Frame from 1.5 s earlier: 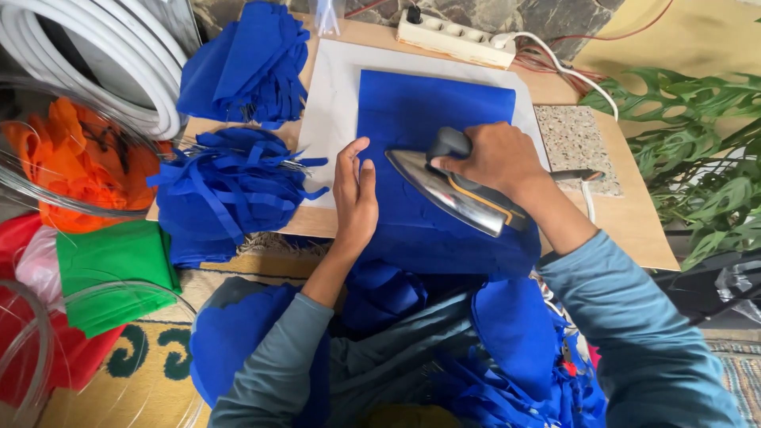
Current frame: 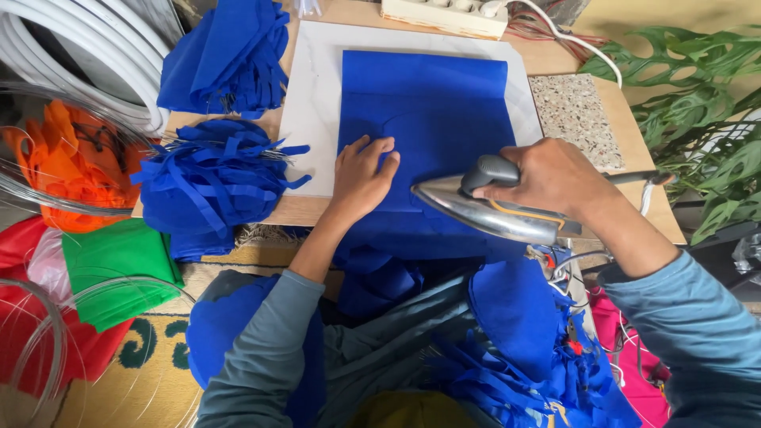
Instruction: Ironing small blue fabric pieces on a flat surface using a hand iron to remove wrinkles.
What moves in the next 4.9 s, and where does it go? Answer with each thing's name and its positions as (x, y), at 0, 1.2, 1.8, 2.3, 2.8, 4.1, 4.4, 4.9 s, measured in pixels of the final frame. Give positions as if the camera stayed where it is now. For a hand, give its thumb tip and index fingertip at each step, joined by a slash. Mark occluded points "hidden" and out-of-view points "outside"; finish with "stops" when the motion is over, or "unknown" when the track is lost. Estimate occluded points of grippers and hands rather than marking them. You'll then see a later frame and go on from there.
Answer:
grey hand iron: (499, 202) (602, 142) (596, 133) (638, 133) stops
petal-shaped blue fabric piece: (434, 160) (434, 160) (471, 165) (503, 160) (649, 328) (531, 314) stops
petal-shaped blue fabric piece: (224, 333) (224, 333) (224, 333) (224, 333) (224, 333) (224, 333) (293, 343) (290, 350)
left hand: (396, 156)/(391, 146) (430, 172)/(409, 147) (421, 157)/(408, 146) (489, 142)/(458, 100) (543, 303)/(584, 263) (263, 343)/(251, 321) (277, 321)/(256, 288) (260, 313)/(259, 311)
right hand: (483, 197)/(508, 177) (594, 105)/(631, 117) (598, 101)/(639, 80) (490, 242)/(535, 178) (739, 330)/outside (556, 293)/(577, 277) (557, 301)/(578, 284) (553, 310)/(569, 290)

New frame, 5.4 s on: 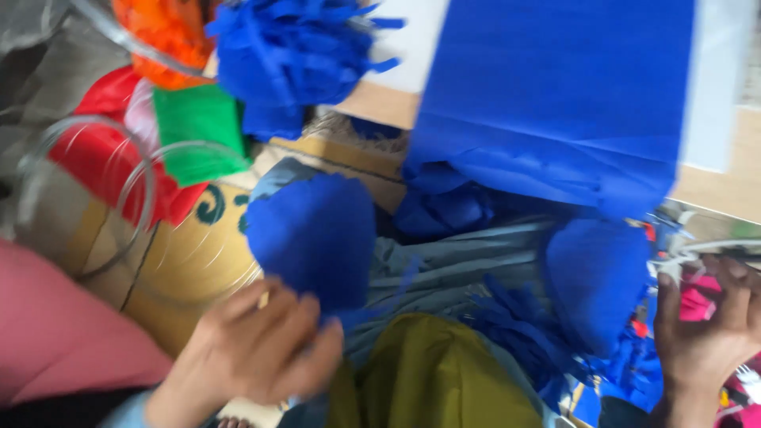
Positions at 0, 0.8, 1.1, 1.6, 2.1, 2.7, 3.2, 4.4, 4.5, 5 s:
grey hand iron: outside outside outside outside outside outside outside (583, 50) (578, 46) (571, 51)
petal-shaped blue fabric piece: (363, 309) (576, 80) (578, 53) (565, 62) (533, 69) stops
left hand: (324, 313)/(331, 319) outside outside (591, 96)/(609, 67) (589, 93)/(608, 63) (592, 93)/(609, 59) (540, 70)/(539, 39) (482, 49)/(492, 35) (481, 48)/(491, 38) (481, 45)/(488, 42)
right hand: (671, 275)/(712, 260) outside outside (633, 144)/(618, 134) (608, 146)/(609, 153) (638, 391)/(596, 319) outside (563, 0)/outside (556, 1)/outside (551, 4)/outside

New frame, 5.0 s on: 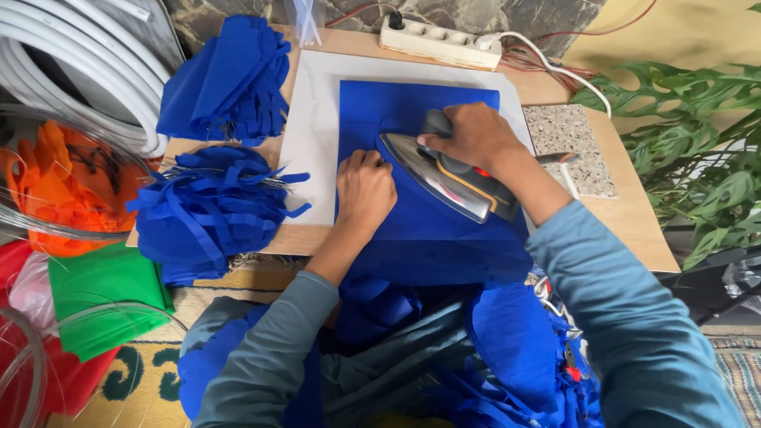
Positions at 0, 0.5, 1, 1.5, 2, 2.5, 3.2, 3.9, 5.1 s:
grey hand iron: (449, 170) (449, 176) (468, 198) (466, 177) (449, 156) (472, 158) (502, 150) (472, 178) (444, 180)
left hand: (383, 172)/(388, 169) (366, 167)/(366, 150) (369, 170)/(382, 146) (399, 175)/(387, 156) (399, 173)/(394, 151) (425, 169)/(413, 143) (430, 169)/(412, 141) (397, 164)/(390, 149) (367, 167)/(362, 144)
right hand: (427, 143)/(449, 131) (425, 153)/(449, 142) (445, 179)/(464, 164) (442, 149)/(471, 138) (428, 124)/(453, 113) (451, 122)/(479, 115) (484, 113)/(516, 115) (451, 142)/(477, 137) (421, 153)/(444, 145)

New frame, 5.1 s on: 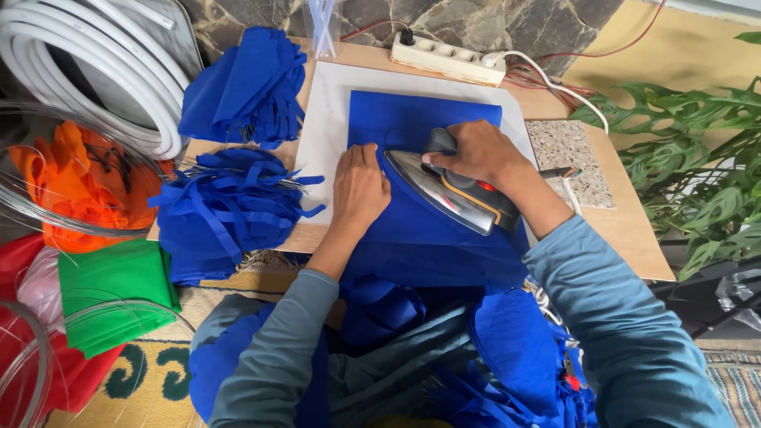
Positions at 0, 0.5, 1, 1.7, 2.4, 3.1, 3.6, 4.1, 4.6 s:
grey hand iron: (452, 187) (461, 200) (485, 219) (610, 247) (648, 253) (635, 254) (517, 167) (438, 160) (454, 188)
petal-shaped blue fabric piece: (419, 196) (419, 196) (419, 196) (470, 179) (521, 62) (449, 163) (429, 182) stops
left hand: (377, 173)/(372, 150) (375, 175)/(381, 142) (379, 177)/(390, 156) (412, 160)/(388, 157) (479, 62)/(486, 29) (484, 115)/(466, 95) (408, 201)/(414, 187) (403, 202)/(408, 191) (402, 204)/(406, 196)
right hand: (430, 160)/(452, 153) (437, 177)/(459, 169) (461, 198)/(487, 187) (592, 219)/(621, 214) (639, 229)/(659, 215) (627, 231)/(641, 220) (505, 137)/(532, 128) (418, 130)/(442, 119) (433, 162)/(454, 150)

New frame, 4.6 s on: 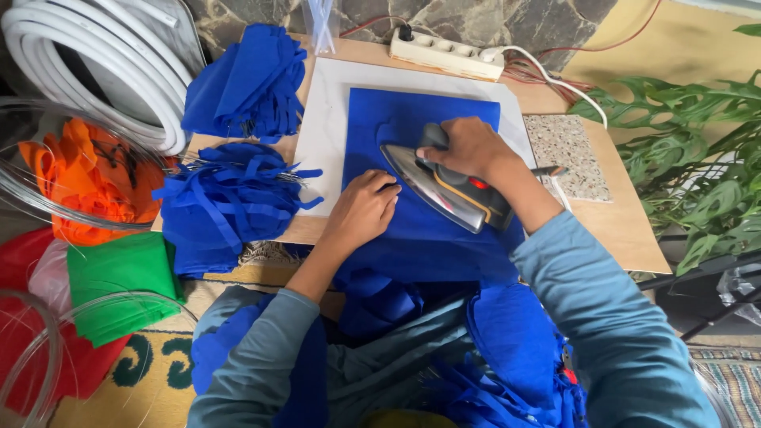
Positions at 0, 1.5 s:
grey hand iron: (446, 182) (494, 157)
left hand: (394, 198)/(398, 190) (404, 159)/(391, 138)
right hand: (424, 156)/(445, 144) (477, 124)/(506, 121)

